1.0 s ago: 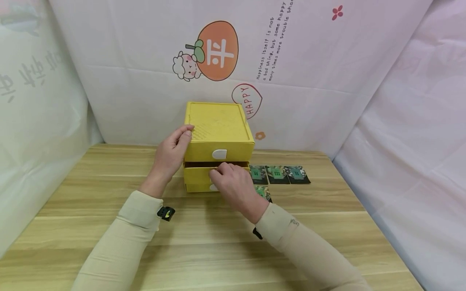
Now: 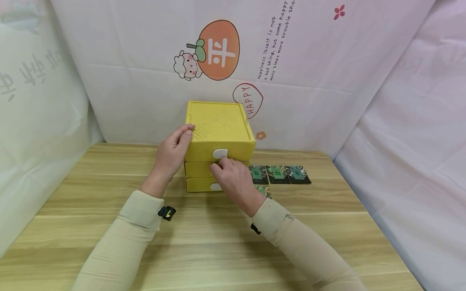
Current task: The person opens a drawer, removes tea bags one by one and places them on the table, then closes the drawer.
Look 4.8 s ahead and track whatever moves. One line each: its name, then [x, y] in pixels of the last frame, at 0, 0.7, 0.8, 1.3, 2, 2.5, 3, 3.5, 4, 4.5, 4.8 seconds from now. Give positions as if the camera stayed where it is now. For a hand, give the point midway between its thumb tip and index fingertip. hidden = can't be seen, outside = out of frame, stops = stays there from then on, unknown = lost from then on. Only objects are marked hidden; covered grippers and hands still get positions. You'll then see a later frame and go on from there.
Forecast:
yellow drawer with white tab: [209, 185] [209, 185] [209, 185] [209, 185] [209, 185] [209, 186] [208, 190] [208, 195] [207, 201] [208, 205] [208, 207]
right hand: [221, 168] [221, 171] [221, 173] [222, 184] [222, 186] [222, 187] [222, 191] [223, 197] [223, 206] [225, 210] [226, 212]

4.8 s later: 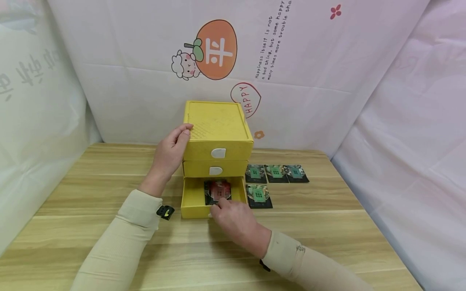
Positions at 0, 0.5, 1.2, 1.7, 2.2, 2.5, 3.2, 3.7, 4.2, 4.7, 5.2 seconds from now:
yellow drawer with white tab: [206, 206] [206, 208] [206, 210] [205, 213] [203, 217] [203, 218] [202, 220] stops
right hand: [224, 211] [224, 213] [223, 216] [221, 220] [222, 225] [223, 228] [220, 234] [220, 238] [223, 239] [224, 240] [220, 242]

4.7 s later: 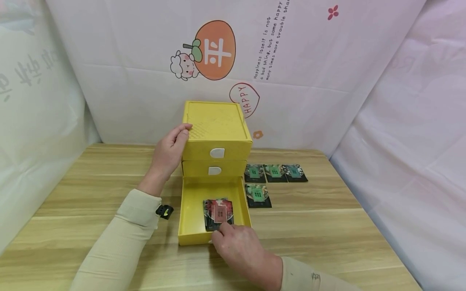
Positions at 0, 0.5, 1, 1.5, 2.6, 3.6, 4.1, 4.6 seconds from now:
right hand: [223, 239] [219, 241] [224, 216] [227, 200] [225, 211] stops

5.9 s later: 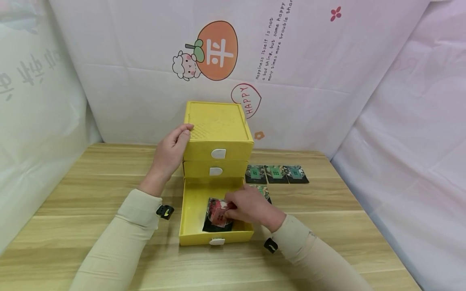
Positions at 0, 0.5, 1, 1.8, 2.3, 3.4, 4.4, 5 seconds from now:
red and black tea bag: [219, 215] [221, 216] [223, 203] [252, 181] [272, 176] [284, 192] [284, 195] [284, 197]
right hand: [233, 213] [232, 214] [234, 201] [259, 175] [277, 169] [289, 188] [291, 193] [291, 195]

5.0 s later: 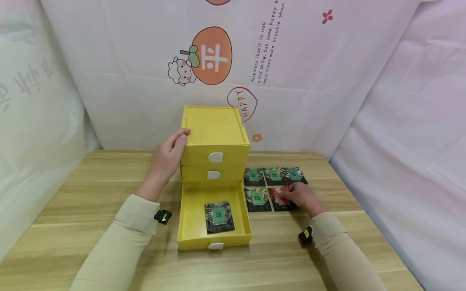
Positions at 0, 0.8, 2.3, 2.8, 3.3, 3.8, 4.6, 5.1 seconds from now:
right hand: [290, 197] [290, 196] [290, 185] [282, 176] [268, 174] [251, 180] [225, 194] [222, 199]

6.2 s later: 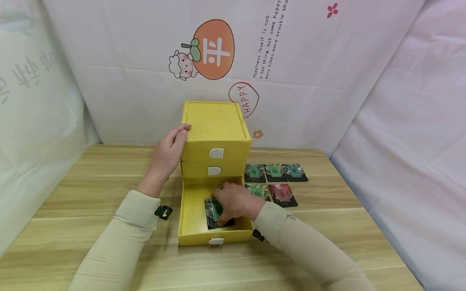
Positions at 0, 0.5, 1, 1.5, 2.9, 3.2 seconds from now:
green and black tea bag: [218, 213] [218, 212] [218, 212] [219, 212] [220, 202] [223, 197]
right hand: [220, 210] [220, 211] [222, 211] [222, 208] [223, 195] [228, 188]

